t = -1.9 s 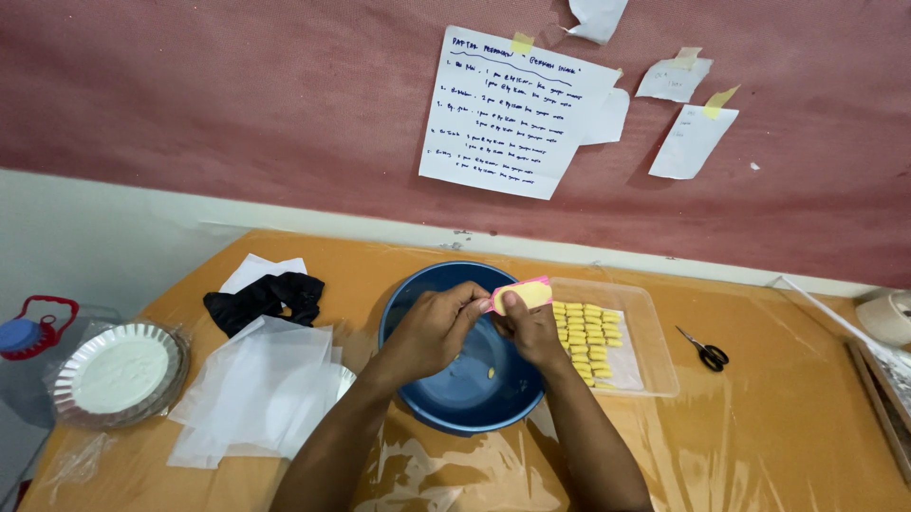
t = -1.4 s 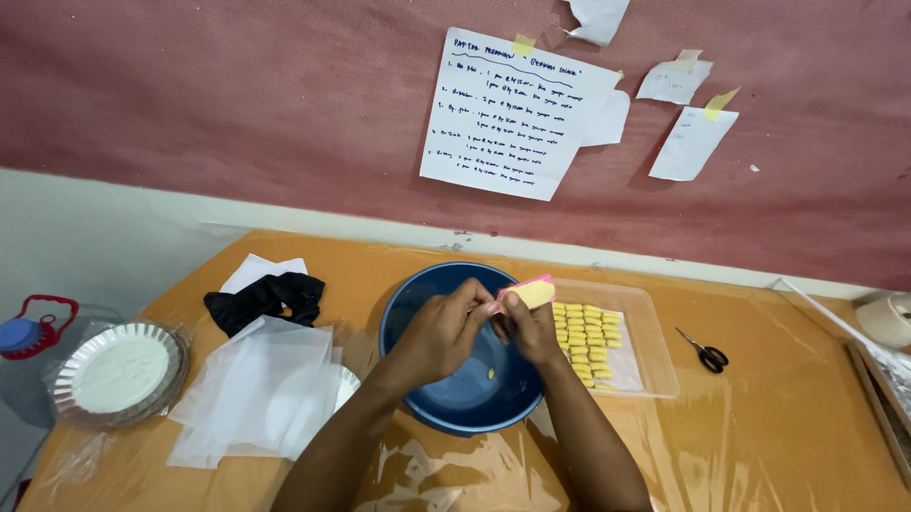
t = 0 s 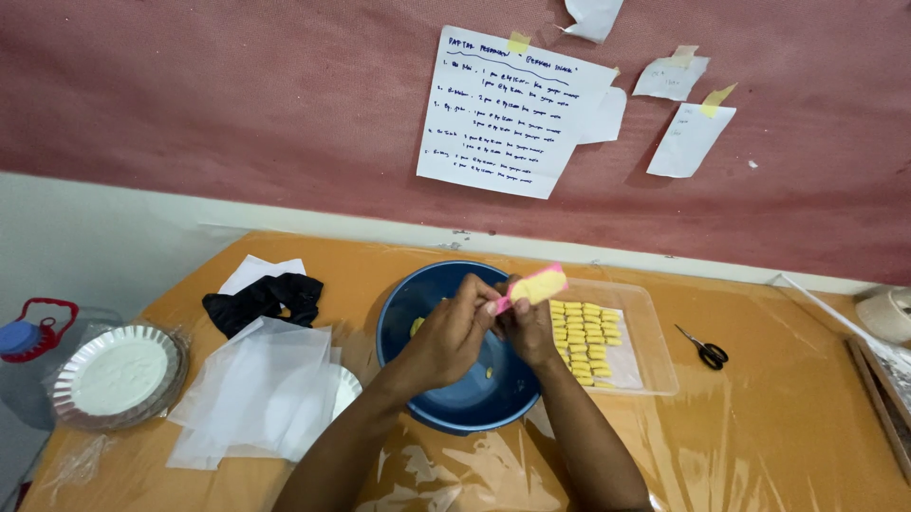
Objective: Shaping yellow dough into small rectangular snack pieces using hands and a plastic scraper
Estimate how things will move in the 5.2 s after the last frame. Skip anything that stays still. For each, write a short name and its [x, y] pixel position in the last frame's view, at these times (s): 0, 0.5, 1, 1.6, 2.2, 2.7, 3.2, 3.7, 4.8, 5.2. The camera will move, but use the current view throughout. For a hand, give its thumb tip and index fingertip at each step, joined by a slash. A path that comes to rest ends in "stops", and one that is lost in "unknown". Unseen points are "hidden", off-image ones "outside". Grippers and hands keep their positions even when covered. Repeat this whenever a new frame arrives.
pink plastic ridged scraper: [530, 289] [513, 263] [462, 275] [465, 280] [464, 281] [464, 281] [465, 280] [466, 282] [450, 285] [451, 283]
small yellow dough piece: [538, 286] [523, 253] [464, 270] [463, 274] [463, 277] [462, 277] [464, 276] [464, 279] [446, 278] [446, 276]
left hand: [493, 301]/[499, 300] [479, 282]/[469, 265] [476, 285]/[469, 267] [474, 286]/[466, 260] [470, 280]/[461, 258] [471, 284]/[456, 252] [471, 287]/[458, 252] [459, 266]/[457, 250] [464, 267]/[455, 286] [464, 270]/[451, 294]
right hand: [519, 294]/[503, 305] [503, 279]/[492, 276] [476, 298]/[467, 306] [478, 297]/[465, 310] [478, 299]/[464, 311] [479, 300]/[465, 311] [480, 300]/[466, 309] [479, 300]/[464, 310] [468, 311]/[454, 313] [471, 305]/[456, 311]

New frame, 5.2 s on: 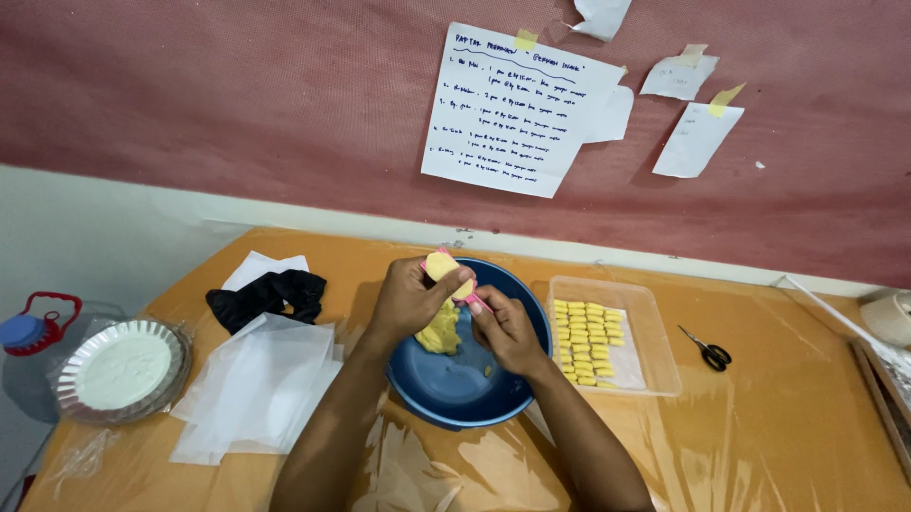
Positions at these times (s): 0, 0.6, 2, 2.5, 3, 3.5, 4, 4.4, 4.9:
pink plastic ridged scraper: [454, 282] [456, 278] [454, 276] [453, 279] [501, 255] [505, 268] [491, 267] [495, 287] [498, 287]
small yellow dough piece: [450, 274] [451, 271] [450, 269] [448, 274] [503, 242] [515, 261] [501, 260] [505, 286] [511, 285]
left hand: [468, 269]/[455, 293] [468, 271]/[455, 294] [475, 288]/[469, 269] [459, 262]/[444, 257] [500, 303]/[488, 263] [468, 294]/[480, 275] [462, 290]/[469, 283] [464, 316]/[474, 303] [464, 308]/[478, 297]
right hand: [474, 304]/[459, 310] [476, 300]/[461, 308] [475, 298]/[459, 305] [472, 301]/[456, 304] [497, 278]/[493, 278] [484, 284]/[484, 275] [488, 285]/[543, 237] [472, 298]/[507, 252] [485, 298]/[519, 250]

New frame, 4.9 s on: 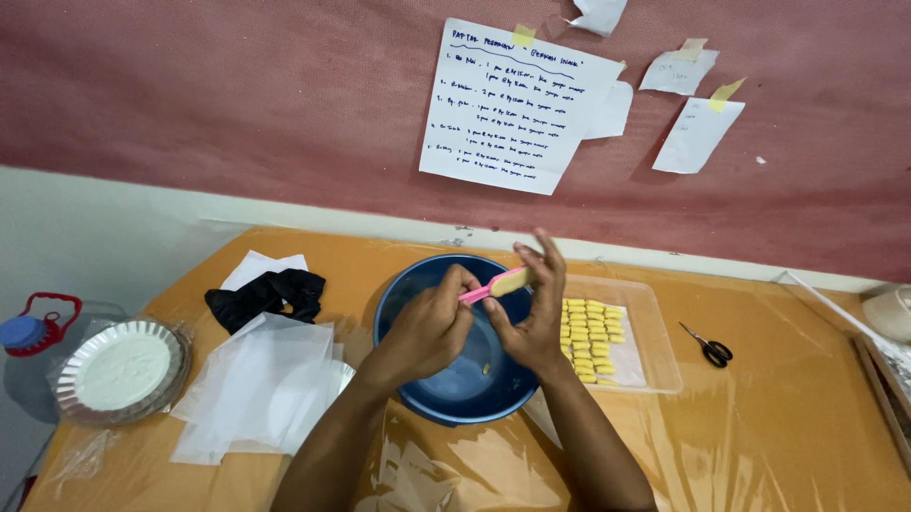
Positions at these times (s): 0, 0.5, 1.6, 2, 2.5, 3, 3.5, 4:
left hand: [463, 305]/[476, 295] [470, 312]/[486, 306] [465, 309]/[479, 303] [464, 311]/[479, 301] [451, 308]/[466, 300] [456, 315]/[467, 304] [449, 319]/[461, 301] [437, 311]/[450, 295]
right hand: [484, 296]/[517, 247] [493, 292]/[549, 242] [483, 292]/[542, 247] [484, 293]/[539, 246] [502, 288]/[525, 251] [467, 307]/[527, 253] [467, 308]/[535, 239] [485, 297]/[548, 230]

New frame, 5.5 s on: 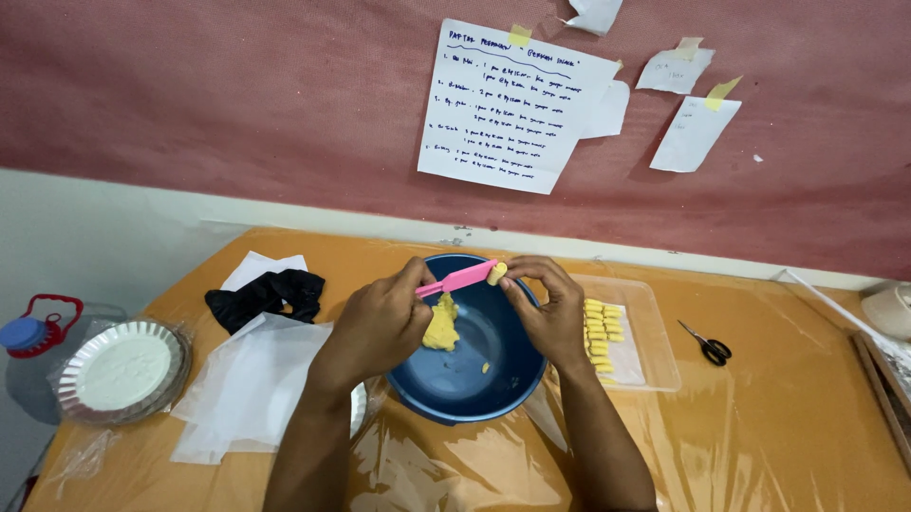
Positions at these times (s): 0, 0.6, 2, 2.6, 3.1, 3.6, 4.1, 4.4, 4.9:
pink plastic ridged scraper: [460, 279] [458, 282] [463, 278] [475, 250] [469, 237] [457, 237] [458, 238] [447, 234] [446, 238]
small yellow dough piece: [497, 273] [563, 247] [615, 343] hidden hidden hidden hidden hidden hidden
small yellow dough piece: hidden hidden hidden hidden hidden hidden hidden [464, 307] [474, 288]
left hand: [418, 303]/[427, 291] [412, 305]/[425, 290] [417, 296]/[430, 289] [432, 280]/[452, 261] [452, 262]/[461, 261] [448, 262]/[451, 256] [447, 263]/[450, 258] [439, 261]/[443, 260] [458, 286]/[443, 275]
right hand: [501, 279]/[505, 275] [564, 248]/[571, 237] [623, 351]/[621, 341] [600, 325]/[595, 304] [482, 323]/[469, 307] [464, 304]/[457, 299] [466, 312]/[465, 309] [467, 312]/[460, 305] [471, 302]/[468, 286]

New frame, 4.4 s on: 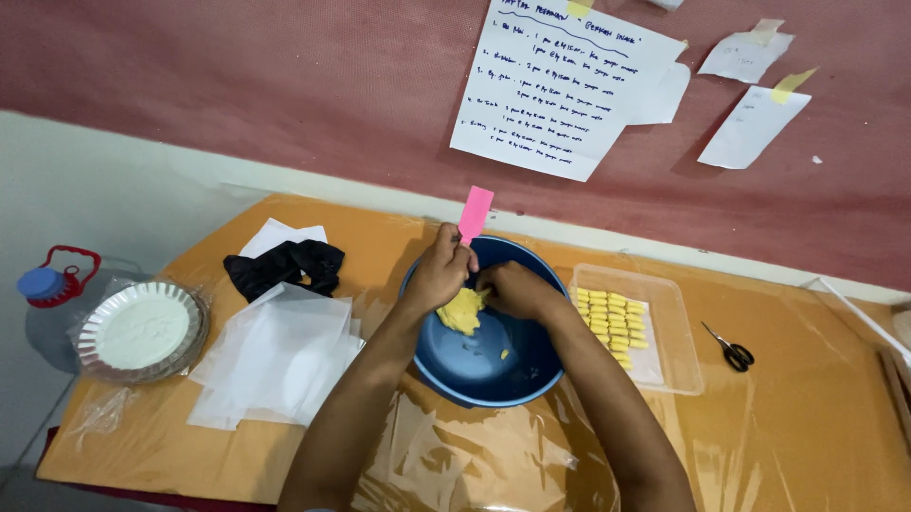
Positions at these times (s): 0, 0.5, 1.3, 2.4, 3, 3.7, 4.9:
pink plastic ridged scraper: [474, 218] [473, 222] [489, 237] [486, 237] [489, 241] [495, 254] [496, 257]
small yellow dough piece: [484, 293] [497, 276] [507, 269] [530, 244] [543, 223] [518, 258] hidden
yellow dough scrap: hidden hidden [486, 277] [490, 270] [458, 365] stops
left hand: [464, 245]/[467, 244] [481, 273]/[467, 260] [490, 290]/[471, 276] [486, 278]/[466, 274] [488, 279]/[465, 276] [479, 272]/[476, 277] [500, 274]/[485, 288]
right hand: [486, 298]/[480, 291] [493, 289]/[490, 273] [495, 282]/[501, 264] [515, 251]/[525, 241] [542, 229]/[546, 221] [520, 267]/[518, 256] [504, 271]/[497, 250]

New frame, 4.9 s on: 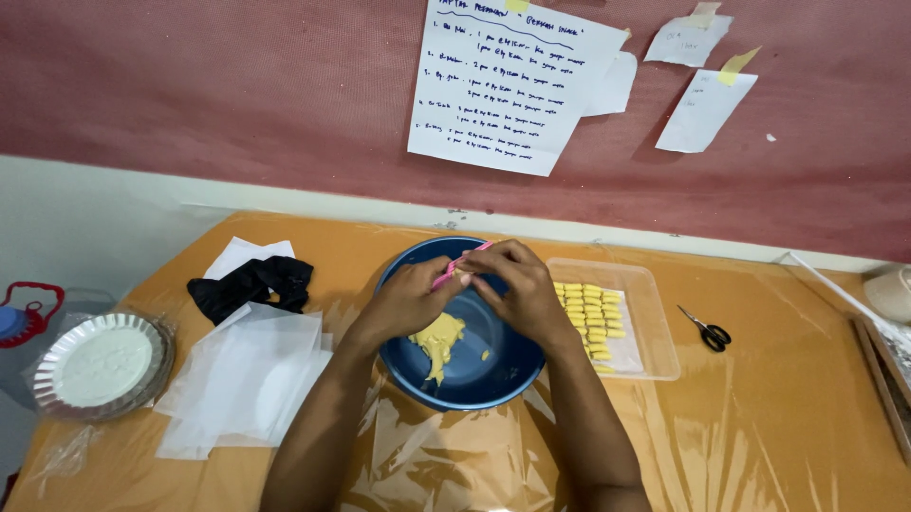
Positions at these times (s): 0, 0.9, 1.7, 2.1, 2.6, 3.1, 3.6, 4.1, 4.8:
pink plastic ridged scraper: [461, 262] [484, 259] [471, 266] [485, 257] [500, 275] stops
small yellow dough piece: hidden [474, 269] [457, 278] [478, 268] [494, 285] [495, 291] [496, 290] [487, 284] [498, 286]
left hand: [466, 278]/[453, 294] [466, 282]/[458, 296] [452, 296]/[460, 290] [460, 279]/[472, 283] [467, 302]/[475, 290] [471, 304]/[480, 293] [475, 303]/[481, 292] [479, 299]/[481, 288] [485, 296]/[481, 313]
right hand: [470, 275]/[460, 254] [472, 272]/[483, 266] [470, 270]/[469, 265] [488, 265]/[487, 274] [475, 289]/[471, 308] [495, 286]/[481, 303] [511, 291]/[483, 292] [501, 281]/[480, 291] [499, 281]/[475, 303]

